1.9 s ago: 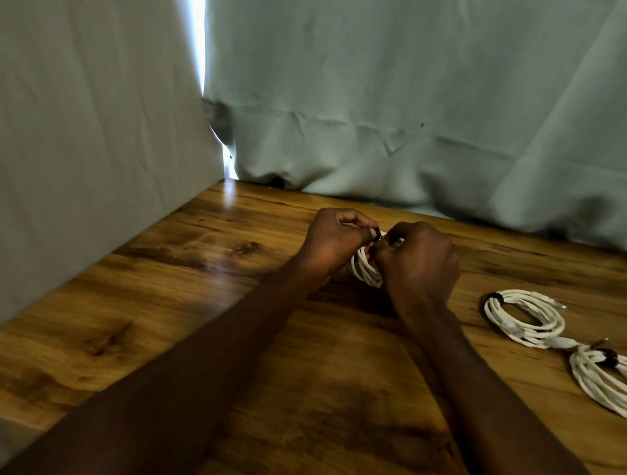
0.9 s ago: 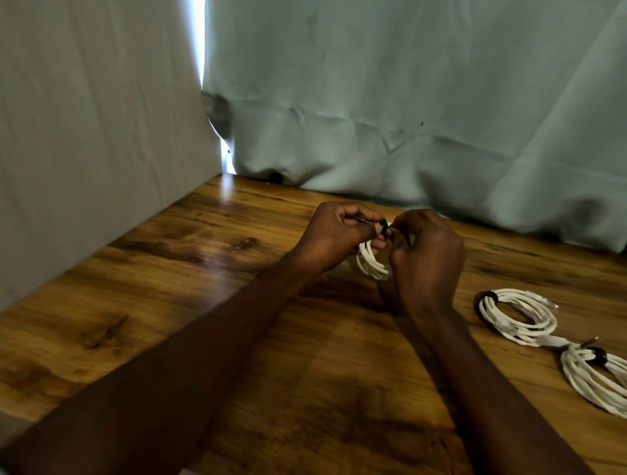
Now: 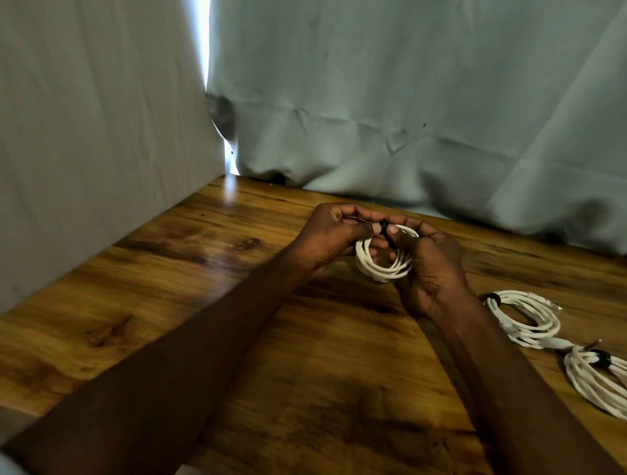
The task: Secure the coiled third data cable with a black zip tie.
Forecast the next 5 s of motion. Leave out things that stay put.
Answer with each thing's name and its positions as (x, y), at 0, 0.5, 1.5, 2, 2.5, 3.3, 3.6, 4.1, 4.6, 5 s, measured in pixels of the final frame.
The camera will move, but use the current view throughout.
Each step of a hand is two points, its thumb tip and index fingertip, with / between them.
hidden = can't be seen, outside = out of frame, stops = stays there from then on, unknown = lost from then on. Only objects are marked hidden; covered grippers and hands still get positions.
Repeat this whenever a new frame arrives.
coiled white cable with black tie: (385, 253) (384, 251) (379, 256) (378, 248) (374, 247) (378, 249) (383, 252) (379, 250) (370, 242) (376, 233)
left hand: (376, 231)/(378, 223) (374, 230)/(376, 221) (373, 233)/(377, 227) (367, 230)/(371, 222) (367, 226)/(372, 217) (368, 229)/(372, 225) (372, 235)/(377, 226) (370, 231)/(374, 224) (363, 221)/(364, 211) (366, 227)/(354, 220)
right hand: (386, 235)/(386, 223) (386, 229)/(385, 219) (391, 223)/(387, 218) (386, 234)/(381, 219) (386, 229)/(382, 218) (389, 230)/(384, 220) (388, 231)/(387, 224) (388, 233)/(385, 222) (385, 230)/(382, 220) (393, 238)/(394, 217)

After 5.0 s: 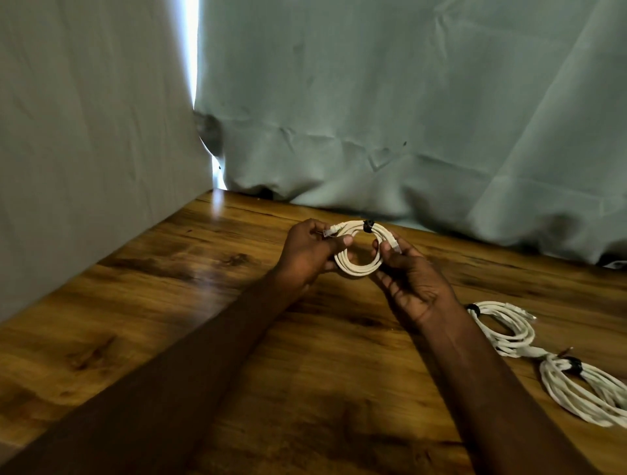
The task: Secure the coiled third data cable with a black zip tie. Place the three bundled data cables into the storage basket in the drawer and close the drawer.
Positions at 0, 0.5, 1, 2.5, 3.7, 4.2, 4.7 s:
coiled white cable with black tie: (361, 248) (363, 243) (352, 241) (367, 262) (613, 383) hidden hidden
coiled white cable with black strap: (502, 328) (502, 328) (502, 328) (502, 328) outside outside outside
left hand: (351, 242)/(339, 235) (341, 228)/(347, 226) (340, 232)/(344, 229) (359, 244)/(359, 252) (529, 334)/(523, 341) outside outside
right hand: (377, 252)/(377, 232) (386, 238)/(384, 227) (353, 260)/(363, 227) (388, 239)/(369, 247) outside unknown

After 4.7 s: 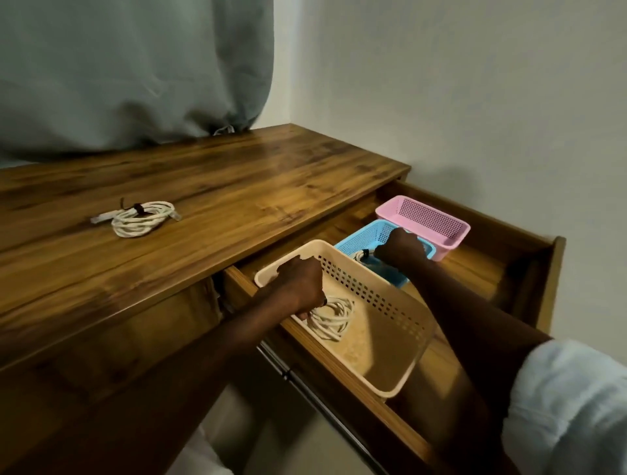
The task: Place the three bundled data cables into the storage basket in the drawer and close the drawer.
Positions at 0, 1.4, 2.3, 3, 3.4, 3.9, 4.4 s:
larger coiled white cable with black strap: (141, 218) (392, 188) (449, 230) (449, 230) hidden hidden hidden
wooden drawer: (411, 309) (411, 309) (411, 309) (414, 306) (364, 270) (322, 237) (321, 247)
left hand: (324, 299)/(321, 286) (354, 210)/(336, 184) (453, 262)/(422, 226) (491, 339)/(452, 253) (397, 276)/(356, 204) (314, 233)/(292, 207) (315, 228)/(292, 203)
right hand: (376, 254)/(386, 247) (396, 211)/(392, 202) (480, 243)/(474, 241) (485, 247)/(470, 231) (392, 203)/(385, 190) (325, 180)/(315, 188) (314, 227)/(313, 191)

